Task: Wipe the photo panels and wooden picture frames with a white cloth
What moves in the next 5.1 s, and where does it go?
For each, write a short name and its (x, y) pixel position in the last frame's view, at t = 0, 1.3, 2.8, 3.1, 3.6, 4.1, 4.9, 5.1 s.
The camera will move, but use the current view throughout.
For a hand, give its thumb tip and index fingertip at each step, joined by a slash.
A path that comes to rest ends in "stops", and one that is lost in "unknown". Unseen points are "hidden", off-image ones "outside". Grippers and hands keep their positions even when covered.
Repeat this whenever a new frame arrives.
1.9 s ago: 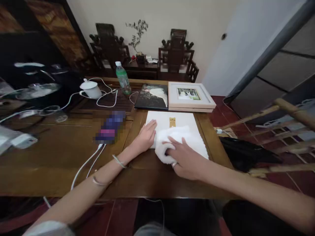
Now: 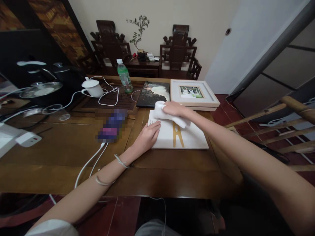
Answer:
white cloth: (168, 113) (194, 115) (206, 148) (202, 136) (197, 120) (204, 141) (203, 139) (208, 148)
right hand: (164, 110)/(164, 112) (194, 114)/(188, 113) (210, 156)/(199, 154) (205, 138)/(194, 133) (196, 126)/(191, 126) (209, 147)/(199, 146) (208, 151)/(197, 150) (213, 157)/(202, 156)

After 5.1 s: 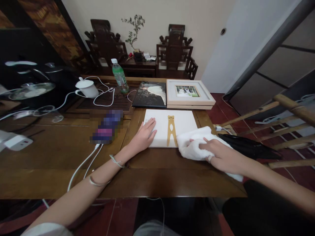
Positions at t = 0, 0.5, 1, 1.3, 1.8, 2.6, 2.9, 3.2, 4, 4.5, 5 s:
white cloth: (203, 146) (192, 117) (202, 146) (192, 124) (181, 132) (175, 119) (181, 143) (178, 128) (174, 135) (162, 113) (180, 112)
right hand: (208, 155)/(197, 155) (190, 122)/(185, 122) (208, 156)/(197, 155) (191, 129)/(186, 129) (176, 149)/(166, 143) (170, 134)/(161, 128) (174, 163)/(163, 158) (171, 139)/(164, 136) (170, 148)/(165, 150) (152, 117)/(151, 118) (181, 109)/(179, 111)

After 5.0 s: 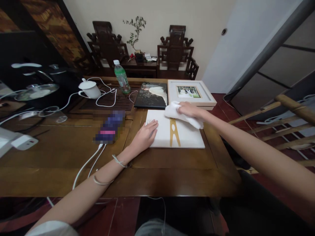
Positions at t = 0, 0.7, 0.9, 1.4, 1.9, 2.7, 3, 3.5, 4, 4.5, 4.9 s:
white cloth: (181, 113) (197, 129) (192, 115) (198, 134) (194, 125) (202, 146) (199, 135) (194, 121) (200, 142) (178, 115) (181, 145)
right hand: (182, 110)/(180, 111) (198, 133)/(194, 135) (191, 116)/(186, 116) (200, 141)/(196, 143) (194, 127)/(190, 129) (205, 152)/(197, 153) (199, 138)/(192, 138) (192, 130)/(185, 129) (203, 147)/(196, 148) (172, 118)/(167, 119) (175, 162)/(163, 158)

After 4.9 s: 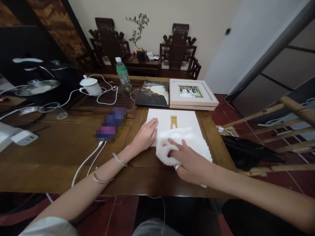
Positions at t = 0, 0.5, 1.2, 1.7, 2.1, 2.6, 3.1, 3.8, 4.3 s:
white cloth: (183, 145) (176, 115) (181, 138) (170, 119) (179, 133) (163, 112) (187, 113) (199, 127) (198, 121)
left hand: (156, 129)/(160, 122) (154, 129)/(160, 121) (154, 129)/(160, 121) (146, 117)/(150, 109) (157, 125)/(162, 121) (158, 131)/(163, 126) (157, 131)/(162, 125) stops
right hand: (176, 162)/(164, 157) (172, 122)/(165, 122) (178, 149)/(172, 149) (163, 132)/(156, 130) (174, 145)/(171, 147) (155, 115)/(154, 117) (184, 110)/(181, 111) (202, 131)/(198, 133) (196, 128)/(193, 130)

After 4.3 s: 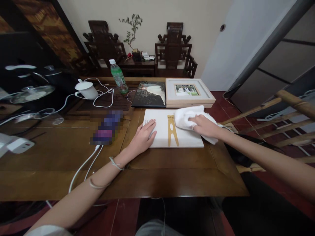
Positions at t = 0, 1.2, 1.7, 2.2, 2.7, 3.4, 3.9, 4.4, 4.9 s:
white cloth: (194, 120) (197, 132) (193, 121) (193, 121) (199, 137) (181, 132) (176, 119) (179, 132) (176, 125)
right hand: (193, 127)/(189, 128) (200, 143)/(193, 145) (193, 123)/(188, 125) (193, 128)/(191, 131) (203, 141)/(196, 141) (175, 147)/(164, 143) (172, 128)/(168, 130) (172, 148)/(163, 145) (173, 134)/(168, 135)

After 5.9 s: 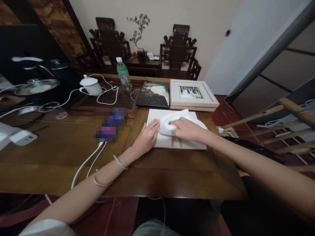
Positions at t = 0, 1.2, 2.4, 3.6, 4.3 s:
white cloth: (180, 123) (200, 129) (205, 146) (206, 149) (183, 122)
right hand: (175, 130)/(171, 132) (204, 137)/(204, 140) (210, 157)/(207, 160) (211, 159)/(204, 161) (177, 136)/(167, 131)

